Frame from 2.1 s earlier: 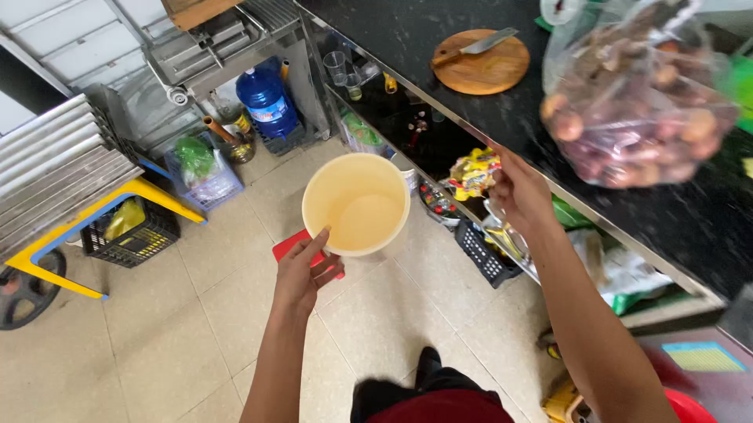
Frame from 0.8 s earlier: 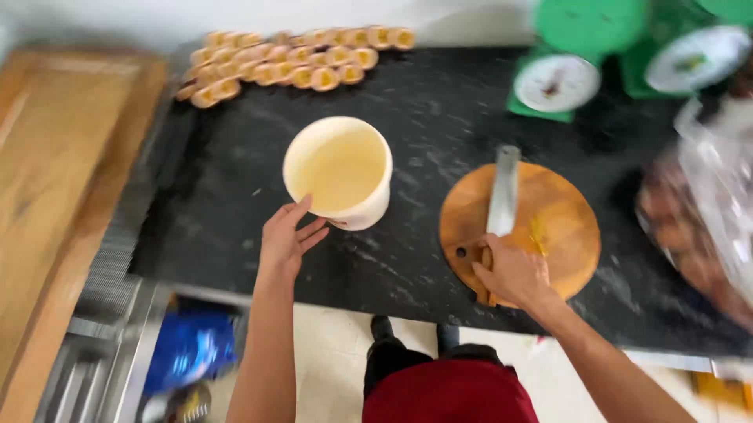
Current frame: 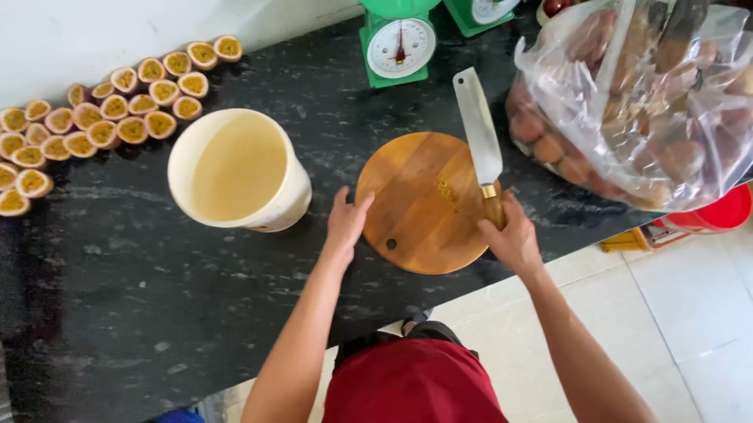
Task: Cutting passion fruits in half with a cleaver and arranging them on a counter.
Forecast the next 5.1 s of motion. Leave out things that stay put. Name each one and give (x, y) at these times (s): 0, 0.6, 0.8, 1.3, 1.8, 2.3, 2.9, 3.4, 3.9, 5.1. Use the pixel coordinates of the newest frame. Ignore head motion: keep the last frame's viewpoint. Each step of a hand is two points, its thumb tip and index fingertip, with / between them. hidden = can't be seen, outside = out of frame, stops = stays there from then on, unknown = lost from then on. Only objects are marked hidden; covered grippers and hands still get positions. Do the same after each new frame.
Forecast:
cleaver with wooden handle: (481, 143) (496, 125) (472, 122) (480, 105) (521, 135) (515, 137) (508, 142) (507, 141) (507, 139) (490, 141)
round wooden cutting board: (428, 202) (430, 230) (414, 235) (411, 226) (434, 218) stops
left hand: (368, 194)/(348, 189) (365, 221)/(382, 225) (336, 222)/(363, 216) (337, 239)/(361, 227) (350, 209)/(382, 202) (371, 203)/(358, 214) (413, 189)/(412, 185) (415, 187)/(412, 184) (409, 184)/(405, 185) (297, 404)/(279, 389)
right hand: (484, 221)/(500, 202) (489, 200)/(489, 193) (472, 200)/(468, 187) (470, 180)/(466, 160) (499, 189)/(495, 173) (498, 186)/(493, 171) (494, 186)/(491, 170) (495, 187)/(493, 170) (496, 188)/(493, 171) (481, 196)/(482, 186)

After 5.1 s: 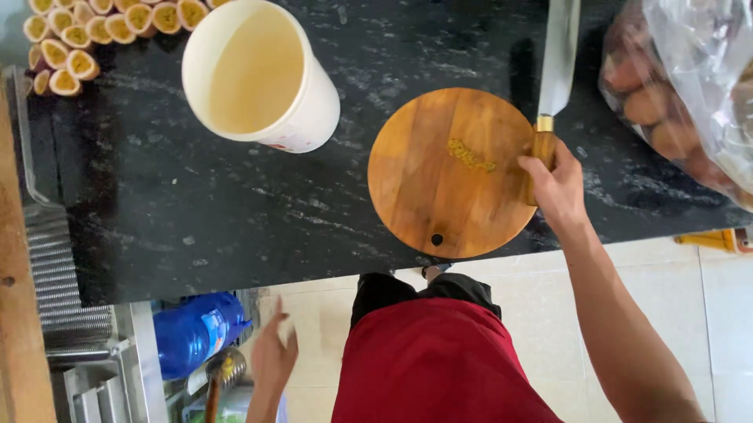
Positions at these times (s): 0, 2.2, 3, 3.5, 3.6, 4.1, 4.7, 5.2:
white plastic bucket: (258, 76) (258, 76) (268, 91) (248, 95) (243, 97) (231, 94) (240, 87) (240, 87)
cleaver with wooden handle: (553, 94) (463, 143) (277, 75) (382, 117) (414, 125) (258, 91) (470, 136) (565, 106)
right hand: (523, 160)/(527, 149) (476, 229)/(491, 208) (323, 95)/(320, 121) (435, 140)/(423, 159) (465, 152)/(450, 170) (327, 143)/(301, 105) (489, 227)/(509, 183) (532, 172)/(540, 179)

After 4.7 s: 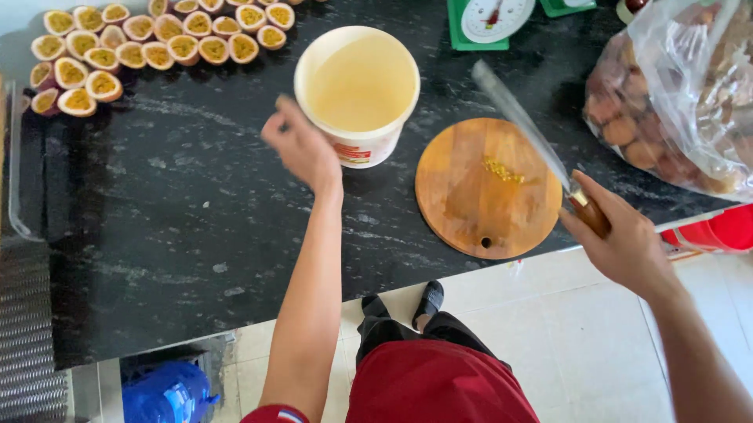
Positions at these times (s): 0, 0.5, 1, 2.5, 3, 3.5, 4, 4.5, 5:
cleaver with wooden handle: (541, 147) (572, 140) (609, 112) (416, 170) (442, 148) (429, 199) (448, 140) (486, 146) (453, 143)
round wooden cutting board: (488, 188) (491, 191) (492, 193) (300, 166) (281, 158) (284, 149) (283, 158) (277, 160) (292, 177)
left hand: (297, 105)/(301, 112) (426, 189)/(402, 188) (428, 203)/(430, 198) (246, 214)/(269, 184) (217, 205)/(242, 172) (225, 197)/(248, 165) (212, 211)/(237, 174) (207, 208)/(233, 174) (214, 226)/(244, 193)
right hand: (563, 216)/(574, 181) (551, 190)/(555, 197) (579, 169)/(567, 169) (447, 198)/(423, 189) (475, 166)/(461, 183) (493, 221)/(483, 229) (478, 169)/(462, 180) (517, 168)/(506, 179) (480, 161)/(468, 175)

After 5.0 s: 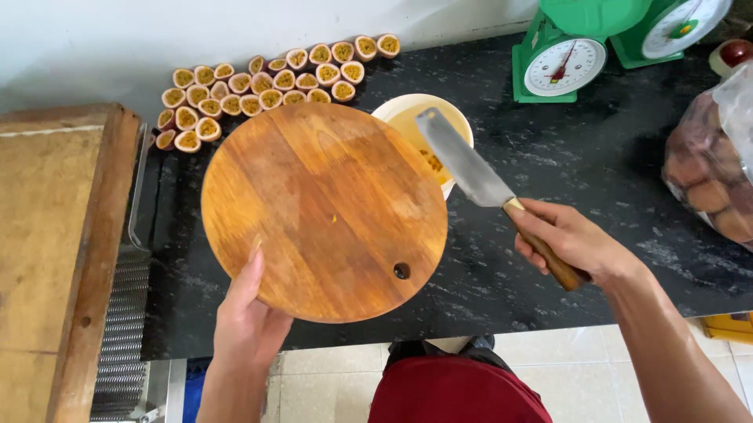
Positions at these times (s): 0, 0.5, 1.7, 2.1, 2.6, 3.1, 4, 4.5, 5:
cleaver with wooden handle: (487, 186) (470, 227) (614, 245) (722, 245) outside (718, 247) outside outside outside
round wooden cutting board: (325, 213) (326, 181) (332, 156) (547, 225) (528, 232) (546, 225) stops
clear plastic bag of passion fruits: (713, 159) (713, 159) (713, 159) (713, 159) (713, 159) (713, 159) outside outside outside
left hand: (256, 251)/(286, 222) (277, 216)/(300, 186) (274, 215)/(289, 180) (481, 243)/(482, 223) (480, 232)/(481, 228) (493, 241)/(449, 261) outside outside outside
right hand: (512, 206)/(502, 218) (540, 259)/(526, 264) (658, 285)/(639, 301) (724, 298)/(697, 296) (722, 300)/(706, 281) (673, 295)/(668, 280) outside outside outside

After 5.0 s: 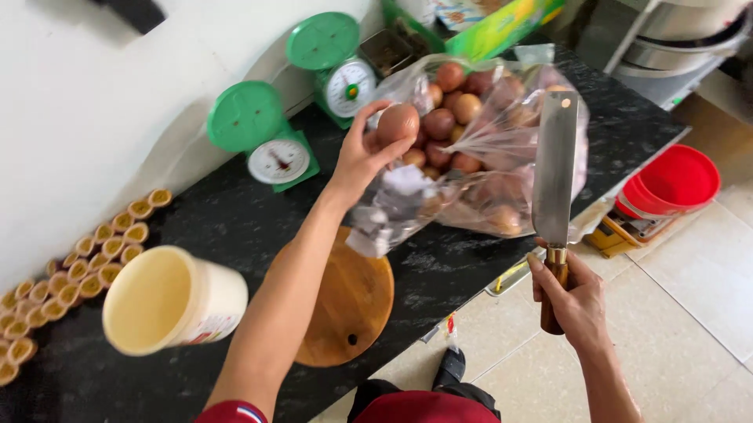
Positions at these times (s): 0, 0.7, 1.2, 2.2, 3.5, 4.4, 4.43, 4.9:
cleaver with wooden handle: (554, 202) (316, 298) (288, 313) (303, 328) (315, 310) (352, 260) (357, 261) (373, 250)
whole purple passion fruit: (398, 125) (301, 315) (301, 307) (308, 299) hidden hidden hidden hidden
passion fruit half: hidden hidden hidden hidden (298, 307) (27, 417) (22, 414) (1, 395)
left hand: (410, 146)/(389, 108) (288, 300)/(295, 304) (292, 293)/(294, 293) (299, 293)/(299, 288) (305, 327)/(280, 292) (43, 406)/(6, 422) (36, 404)/(0, 420) (16, 381)/outside
right hand: (533, 262)/(534, 244) (329, 362)/(338, 329) (298, 362)/(308, 337) (313, 380)/(324, 360) (322, 350)/(338, 332) (362, 290)/(367, 292) (356, 286)/(360, 287) (57, 386)/(60, 387)

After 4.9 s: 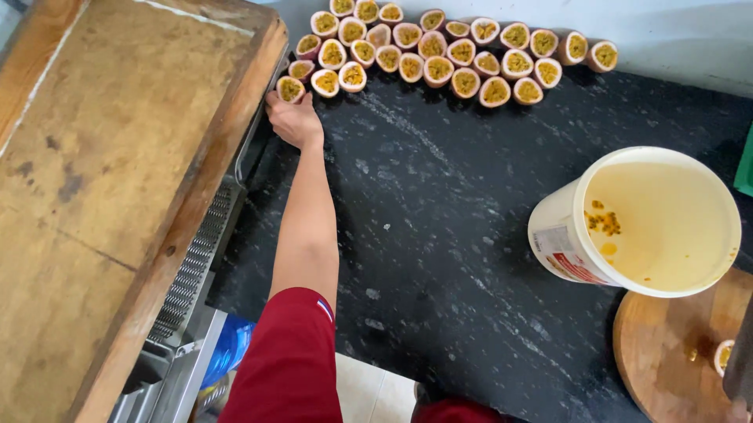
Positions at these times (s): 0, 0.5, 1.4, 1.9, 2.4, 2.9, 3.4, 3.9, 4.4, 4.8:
cleaver with wooden handle: (742, 358) (748, 338) outside outside (709, 391) outside outside outside outside outside
passion fruit half: (726, 357) (726, 357) (740, 396) (451, 294) (283, 148) (311, 140) stops
left hand: (311, 93)/(280, 95) (297, 113)/(264, 118) outside (463, 301)/(439, 267) (299, 142)/(266, 134) (320, 138)/(285, 138) outside outside outside outside
right hand: (300, 114)/(300, 117) (675, 379)/(678, 367) outside outside (695, 391)/(679, 394) outside outside outside outside outside

